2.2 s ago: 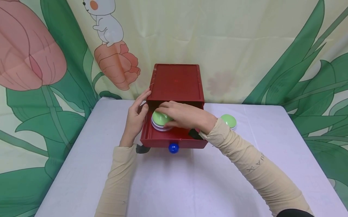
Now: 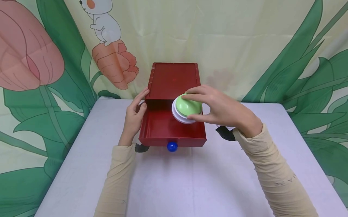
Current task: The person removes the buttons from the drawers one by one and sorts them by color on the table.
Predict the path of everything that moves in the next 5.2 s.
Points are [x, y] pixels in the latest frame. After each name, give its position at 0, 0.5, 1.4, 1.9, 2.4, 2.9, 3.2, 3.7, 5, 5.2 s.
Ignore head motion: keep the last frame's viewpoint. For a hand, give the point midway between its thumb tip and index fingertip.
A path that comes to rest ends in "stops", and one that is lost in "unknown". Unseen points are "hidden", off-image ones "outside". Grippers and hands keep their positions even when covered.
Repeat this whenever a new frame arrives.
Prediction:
green button with white base: [186, 108] [199, 107] [224, 106] [232, 110] [238, 113] [243, 114] [245, 115] [248, 117] [246, 121] [246, 121]
right hand: [188, 110] [203, 107] [225, 109] [233, 111] [240, 111] [245, 113] [246, 114] [249, 115] [246, 120] [246, 120]

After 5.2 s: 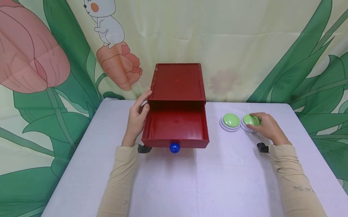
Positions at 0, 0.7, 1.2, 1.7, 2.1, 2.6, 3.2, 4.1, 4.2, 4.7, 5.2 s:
right hand: [251, 121] [252, 118] [250, 116] [245, 115] [239, 118] [233, 123] [223, 134] [207, 150] [205, 151] [194, 156] [185, 155]

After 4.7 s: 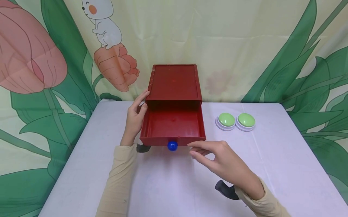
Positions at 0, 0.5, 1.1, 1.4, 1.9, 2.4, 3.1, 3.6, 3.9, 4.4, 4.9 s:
red drawer with blue knob: [173, 124] [173, 124] [173, 124] [173, 124] [173, 124] [173, 122] [173, 120] [174, 118] [173, 117] [173, 115] [174, 113]
right hand: [191, 153] [183, 152] [177, 151] [174, 151] [173, 150] [173, 147] [173, 142] [174, 138] [174, 136] [174, 131] [174, 126]

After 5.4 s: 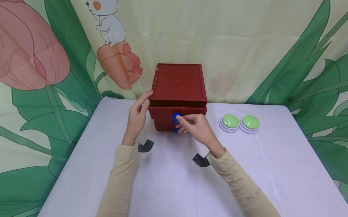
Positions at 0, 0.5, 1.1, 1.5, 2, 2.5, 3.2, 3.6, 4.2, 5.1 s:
right hand: [177, 122] [178, 117] [178, 114] [178, 113] [182, 115] [183, 121] [178, 124] [178, 125] [178, 129] [178, 135]

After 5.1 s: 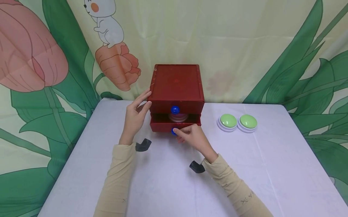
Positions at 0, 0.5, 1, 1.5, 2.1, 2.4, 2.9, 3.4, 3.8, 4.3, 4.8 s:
red drawer with blue knob: [176, 125] [176, 127] [175, 129] [176, 130] [176, 132] [176, 133] [176, 134] stops
right hand: [176, 135] [176, 138] [176, 141] [176, 144] [176, 149] [176, 151] [176, 153] [175, 156] [176, 156] [180, 153] [185, 146]

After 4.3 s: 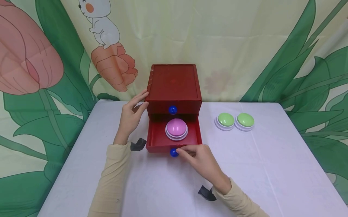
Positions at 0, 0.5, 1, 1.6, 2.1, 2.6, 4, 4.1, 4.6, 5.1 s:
right hand: [178, 153] [183, 146] [185, 137] [182, 132] [177, 129] [177, 129] [176, 129] [176, 129] [179, 129] [184, 128]

